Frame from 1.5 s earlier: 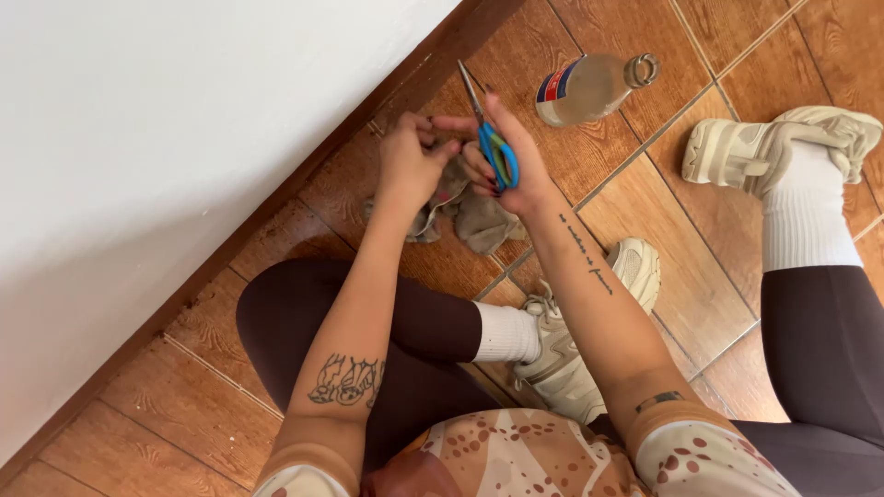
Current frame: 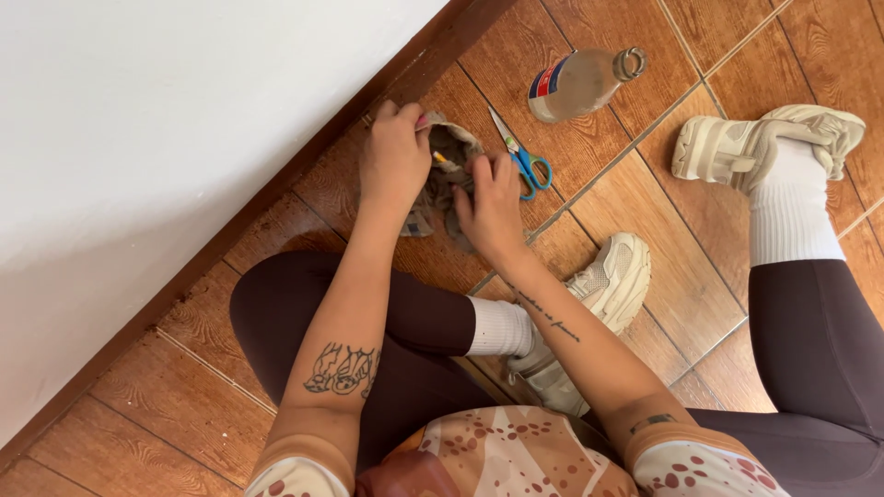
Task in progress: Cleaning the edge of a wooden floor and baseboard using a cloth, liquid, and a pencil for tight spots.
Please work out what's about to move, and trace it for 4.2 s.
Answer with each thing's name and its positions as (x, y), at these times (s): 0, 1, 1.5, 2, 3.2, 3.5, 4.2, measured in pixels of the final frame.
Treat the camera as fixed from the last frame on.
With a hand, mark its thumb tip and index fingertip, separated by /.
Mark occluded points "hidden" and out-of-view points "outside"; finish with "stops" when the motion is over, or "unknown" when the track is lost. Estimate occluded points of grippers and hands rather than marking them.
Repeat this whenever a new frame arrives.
dirty beige patterned cloth: (445, 177) (444, 177) (422, 146) (427, 140) (427, 136) (438, 132) (439, 157)
left hand: (425, 126)/(419, 117) (416, 140)/(400, 102) (436, 172)/(449, 114) (436, 164)/(445, 111) (433, 173)/(421, 138) (439, 180)/(415, 115) (427, 184)/(422, 182)
right hand: (457, 190)/(470, 168) (465, 178)/(482, 182) (454, 133)/(469, 143) (454, 139)/(460, 139) (457, 139)/(465, 131) (456, 138)/(464, 134) (460, 130)/(471, 126)

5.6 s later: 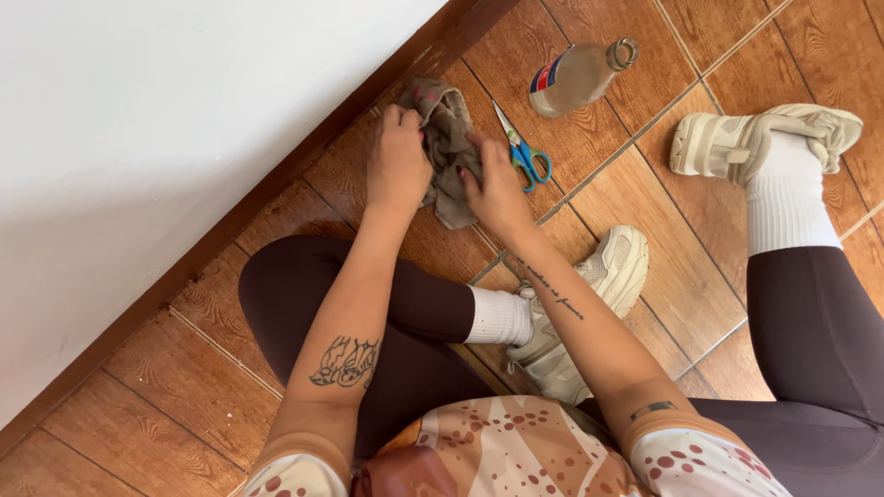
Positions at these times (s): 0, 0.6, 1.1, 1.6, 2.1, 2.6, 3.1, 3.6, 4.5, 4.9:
dirty beige patterned cloth: (446, 149) (444, 153) (442, 161) (425, 162) (459, 204) (460, 189) (444, 185) (444, 174) (439, 151) (441, 154)
left hand: (417, 137)/(417, 126) (426, 133)/(412, 109) (424, 162)/(417, 110) (439, 164)/(434, 125) (428, 159)/(426, 157) (436, 119)/(436, 115) (420, 149)/(416, 124) (419, 152)/(432, 117) (418, 140)/(436, 88) (423, 134)/(434, 95)
right hand: (463, 172)/(472, 136) (464, 153)/(476, 129) (461, 165)/(480, 165) (435, 161)/(434, 154) (467, 184)/(457, 214) (474, 190)/(492, 228) (445, 155)/(437, 177) (441, 138)/(425, 145) (440, 119)/(426, 119) (440, 113)/(429, 116)

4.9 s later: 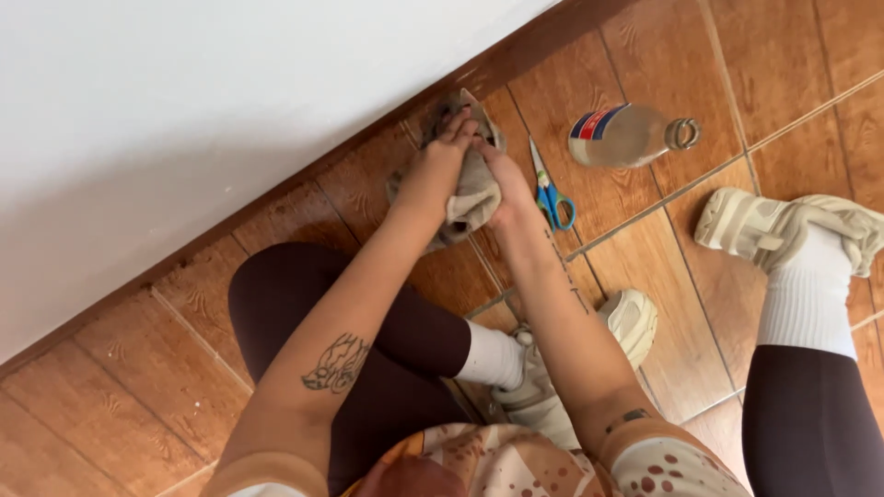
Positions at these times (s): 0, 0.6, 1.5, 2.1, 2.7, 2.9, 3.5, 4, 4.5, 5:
dirty beige patterned cloth: (464, 179) (460, 188) (456, 183) (449, 180) (453, 184) (450, 170) (449, 172) (448, 170) (451, 192) (449, 181)
left hand: (452, 156)/(472, 120) (448, 172)/(465, 128) (443, 166)/(453, 128) (439, 159)/(456, 132) (449, 165)/(468, 134) (443, 144)/(460, 113) (443, 145)/(454, 114) (434, 150)/(451, 114) (438, 167)/(456, 143) (436, 153)/(448, 130)
right hand: (473, 138)/(461, 138) (470, 160)/(454, 148) (463, 155)/(446, 150) (462, 152)/(443, 148) (468, 154)/(451, 142) (467, 139)/(453, 134) (462, 138)/(446, 137) (460, 146)/(443, 141) (461, 163)/(446, 152) (459, 144)/(448, 140)

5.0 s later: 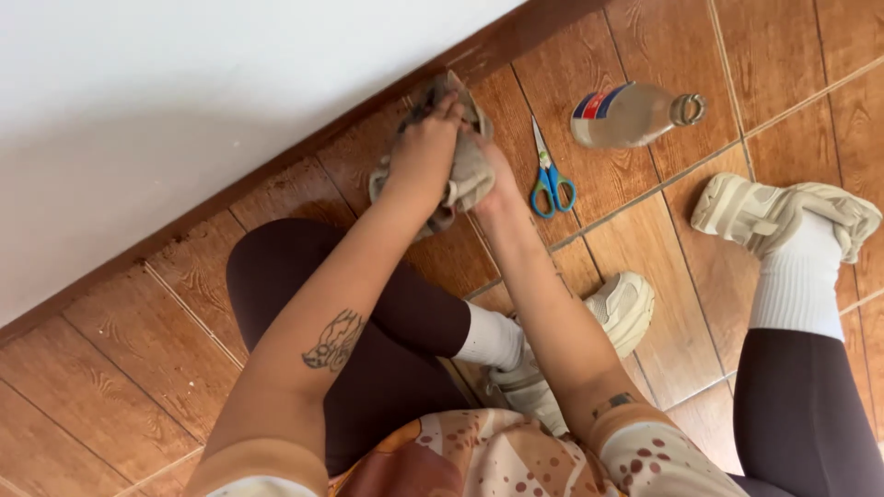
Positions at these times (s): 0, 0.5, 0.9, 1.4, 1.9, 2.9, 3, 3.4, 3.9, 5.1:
dirty beige patterned cloth: (453, 163) (454, 175) (456, 170) (450, 169) (452, 171) (452, 166) (450, 167) (453, 176) (455, 162) (465, 183)
left hand: (441, 134)/(454, 110) (448, 151)/(460, 126) (440, 146)/(457, 118) (440, 138)/(456, 119) (435, 151)/(452, 123) (429, 144)/(443, 111) (432, 150)/(446, 117) (437, 158)/(452, 128) (431, 138)/(461, 102) (460, 168)/(476, 112)
right hand: (464, 126)/(454, 122) (466, 149)/(450, 136) (466, 138)/(450, 129) (459, 133)/(442, 131) (463, 150)/(448, 142) (456, 129)/(438, 128) (459, 140)/(444, 136) (461, 152)/(443, 144) (466, 128)/(447, 131) (481, 154)/(450, 149)

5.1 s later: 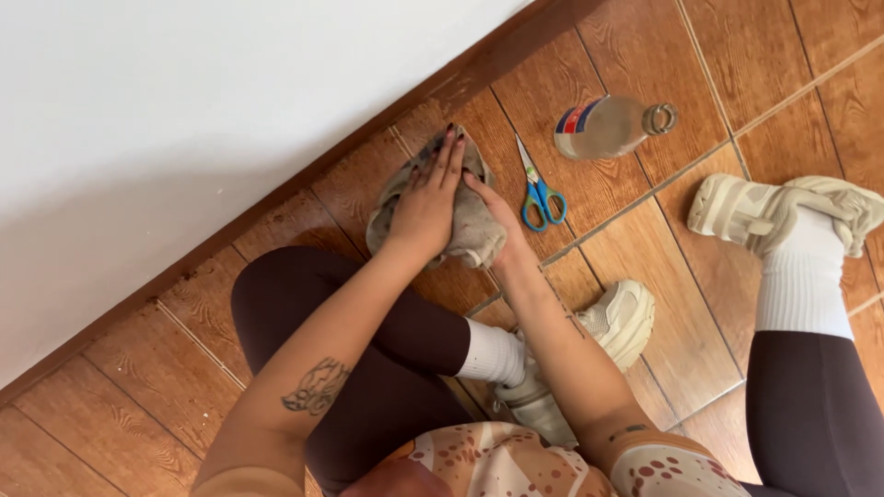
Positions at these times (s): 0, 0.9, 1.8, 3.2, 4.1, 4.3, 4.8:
dirty beige patterned cloth: (454, 204) (454, 170) (459, 179) (459, 164) (457, 160) (458, 180) (461, 171)
left hand: (447, 191)/(457, 136) (431, 135)/(452, 94) (446, 147)/(465, 109) (433, 138)/(451, 93) (422, 143)/(456, 91) (432, 159)/(457, 113) (439, 150)/(459, 95)
right hand: (467, 174)/(437, 173) (459, 129)/(445, 125) (480, 149)/(464, 133) (474, 132)/(454, 131) (472, 140)/(454, 138) stops

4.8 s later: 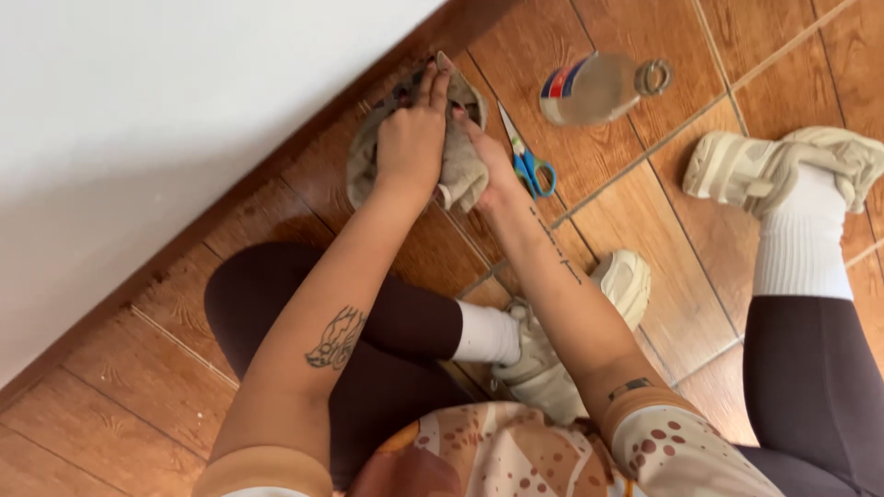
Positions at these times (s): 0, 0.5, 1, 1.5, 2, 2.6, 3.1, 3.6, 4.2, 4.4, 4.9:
dirty beige patterned cloth: (445, 146) (455, 201) (456, 205) (454, 194) (465, 192) (461, 207) (453, 193) (451, 186) (445, 191) (443, 167) (442, 174)
yellow pencil: hidden hidden hidden hidden hidden (483, 151) (494, 145) (444, 152) hidden hidden hidden
left hand: (419, 126)/(436, 65) (437, 136)/(419, 95) (433, 118)/(435, 106) (413, 113)/(425, 85) (435, 109)/(461, 94) (466, 188)/(463, 177) (426, 152)/(457, 125) (435, 100)/(454, 93) (457, 139)/(466, 117) (441, 116)/(450, 88) (448, 126)/(447, 99)
right hand: (459, 117)/(437, 119) (478, 183)/(464, 192) (481, 215)/(482, 215) (507, 216)/(521, 214) (536, 228)/(545, 218) (503, 213)/(517, 191) (512, 219)/(508, 184) (471, 198)/(484, 203) (460, 139)/(443, 150) (451, 114)/(435, 126) (453, 119)/(438, 123)

